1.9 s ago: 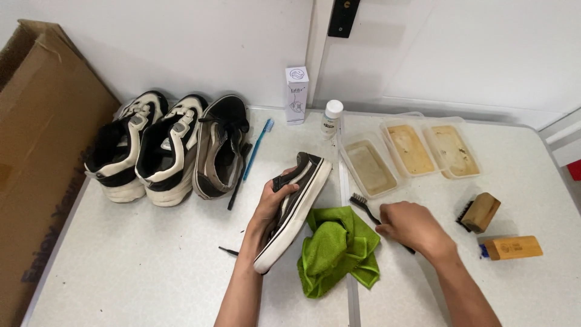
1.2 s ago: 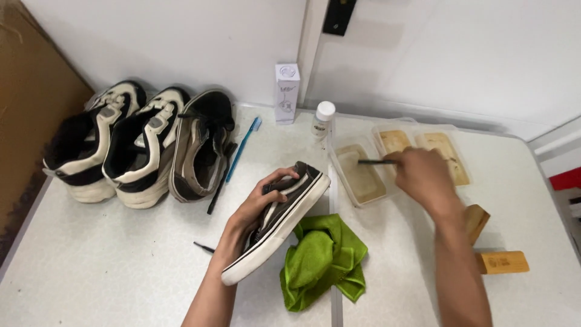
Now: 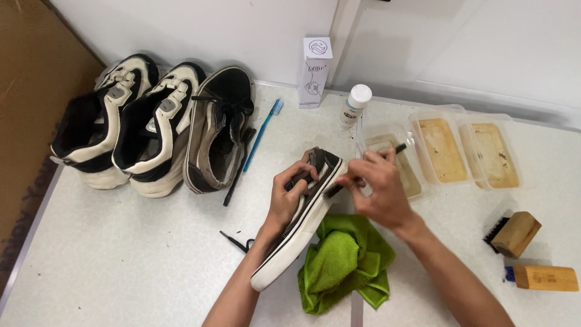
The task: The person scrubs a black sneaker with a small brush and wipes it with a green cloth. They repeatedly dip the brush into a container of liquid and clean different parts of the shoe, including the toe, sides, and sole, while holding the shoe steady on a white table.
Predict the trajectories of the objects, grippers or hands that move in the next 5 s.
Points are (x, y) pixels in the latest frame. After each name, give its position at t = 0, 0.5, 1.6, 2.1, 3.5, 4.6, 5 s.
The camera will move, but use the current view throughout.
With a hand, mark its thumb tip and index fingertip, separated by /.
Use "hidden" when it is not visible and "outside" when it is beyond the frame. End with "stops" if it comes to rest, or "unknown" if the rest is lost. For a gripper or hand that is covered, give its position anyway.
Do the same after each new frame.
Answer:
black sneaker with white stripe: (298, 218) (298, 221) (306, 222) (307, 224) (301, 218) (303, 223) (308, 234)
small black long-handled brush: (365, 170) (355, 187) (418, 159) (430, 160) (350, 196) (374, 170) (381, 166)
left hand: (306, 189)/(316, 180) (307, 190)/(316, 184) (309, 189)/(320, 183) (313, 189)/(320, 187) (308, 187)/(315, 185) (311, 194)/(327, 182) (319, 197)/(337, 182)
right hand: (335, 179)/(352, 187) (324, 198)/(338, 206) (375, 159)/(388, 164) (390, 163)/(397, 162) (328, 210)/(333, 218) (346, 183)/(353, 188) (355, 177)/(368, 189)

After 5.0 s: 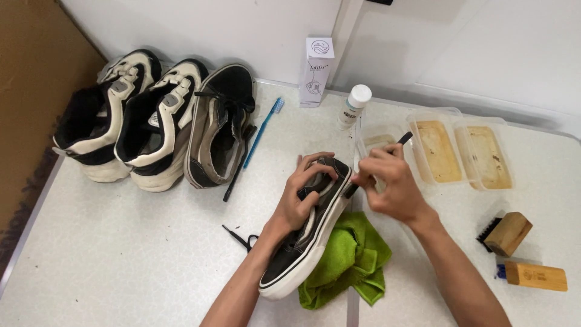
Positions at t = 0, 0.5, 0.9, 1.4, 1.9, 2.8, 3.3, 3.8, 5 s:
black sneaker with white stripe: (307, 229) (305, 231) (307, 231) (305, 230) (307, 226) (297, 246) (294, 255) (294, 255) (292, 251)
small black long-handled brush: (379, 164) (351, 195) (360, 179) (377, 171) (386, 158) (380, 162) (370, 167) (363, 174) (361, 181)
left hand: (319, 193)/(336, 179) (313, 200)/(337, 180) (316, 199)/(336, 181) (314, 198)/(336, 180) (310, 195)/(330, 177) (318, 184)/(320, 199) (325, 197)/(318, 207) (324, 196)/(319, 208) (322, 189)/(330, 190)
right hand: (354, 175)/(366, 187) (327, 213)/(340, 224) (344, 199)/(339, 207) (352, 188)/(348, 194) (363, 158)/(363, 156) (346, 185)/(357, 186) (334, 187)/(358, 199) (330, 194)/(345, 209) (337, 209)/(351, 206)

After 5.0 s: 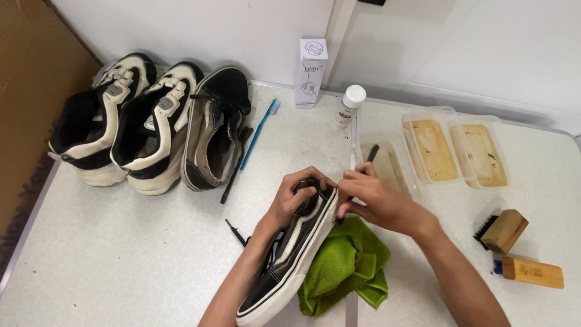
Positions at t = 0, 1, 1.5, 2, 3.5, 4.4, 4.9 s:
small black long-handled brush: (357, 182) (421, 165) (408, 176) (423, 181) (362, 183) (372, 172) (352, 199)
right hand: (333, 210)/(347, 207) (401, 153)/(397, 148) (385, 170)/(383, 156) (397, 176)/(393, 167) (337, 214)/(340, 219) (348, 191)/(354, 202) (324, 224)/(322, 237)

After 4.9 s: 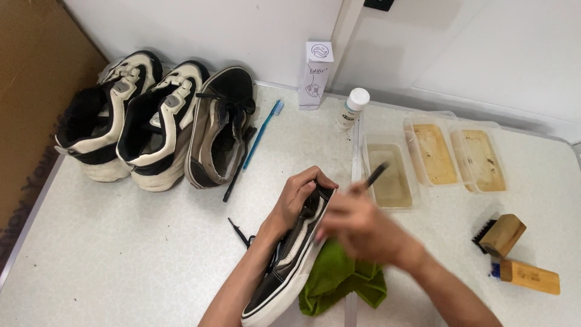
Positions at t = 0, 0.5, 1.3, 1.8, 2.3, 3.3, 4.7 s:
small black long-handled brush: (354, 199) (340, 223) (342, 220) (346, 206) (343, 214) (366, 185) (368, 176)
left hand: (315, 180)/(330, 190) (316, 181)/(332, 189) (321, 172)/(330, 185) stops
right hand: (326, 223)/(324, 237) (311, 255)/(318, 263) (328, 246)/(324, 268) (333, 235)/(323, 254) (314, 244)/(324, 255) (340, 203)/(343, 213) (345, 200)/(340, 200)

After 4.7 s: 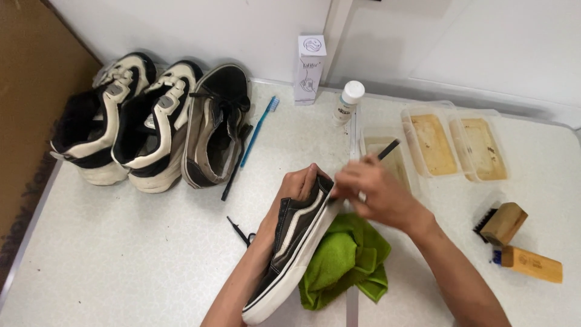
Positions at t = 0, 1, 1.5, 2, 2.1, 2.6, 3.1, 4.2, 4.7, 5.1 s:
small black long-handled brush: (365, 170) (367, 170) (371, 166) (365, 199) (362, 195) (360, 199) (355, 201) stops
green cloth: (345, 260) (345, 260) (345, 260) (345, 260) (345, 260) (345, 260) (333, 246) (324, 243) (318, 255) (310, 268)
left hand: (317, 164)/(329, 180) (316, 165)/(329, 183) (318, 166)/(330, 180) (307, 157)/(323, 171) (304, 157)/(324, 173) (304, 159)/(321, 174) (294, 154)/(311, 174) (308, 163)/(320, 190) stops
right hand: (342, 195)/(337, 195) (346, 188)/(335, 193) (345, 181)/(344, 187) (352, 179)/(334, 169) (352, 176)/(333, 164) (347, 205)/(344, 194) (353, 204)/(344, 197) (312, 227)/(308, 220) (288, 273)/(278, 270) (322, 239)/(311, 249)

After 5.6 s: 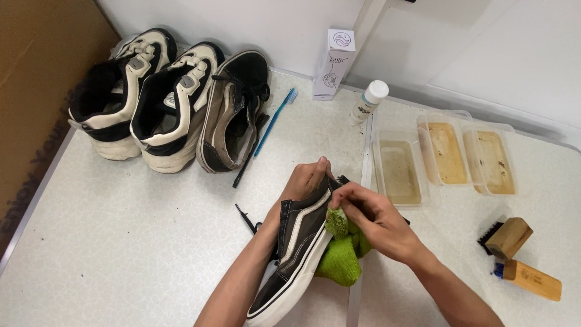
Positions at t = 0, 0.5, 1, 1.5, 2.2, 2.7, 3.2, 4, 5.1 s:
black sneaker with white stripe: (296, 253) (296, 253) (298, 248) (297, 247) (298, 244) (302, 248) (301, 246) (291, 237) (316, 235)
green cloth: (343, 247) (341, 252) (349, 239) (346, 247) (347, 246) (348, 250) (344, 256) (360, 255) (360, 255)
left hand: (326, 157)/(334, 179) (326, 158)/(334, 180) (325, 155)/(334, 177) (324, 154)/(334, 178) (321, 157)/(331, 181) (324, 158)/(331, 184) (324, 158)/(333, 184) (303, 145)/(321, 171) (303, 203)/(292, 174)
right hand: (342, 203)/(332, 207) (327, 224)/(325, 220) (348, 196)/(348, 191) (351, 222)/(338, 216) (304, 268)/(291, 263) (316, 261)/(294, 260) (354, 271)/(330, 274) (299, 253)/(317, 234) (333, 203)/(323, 220)

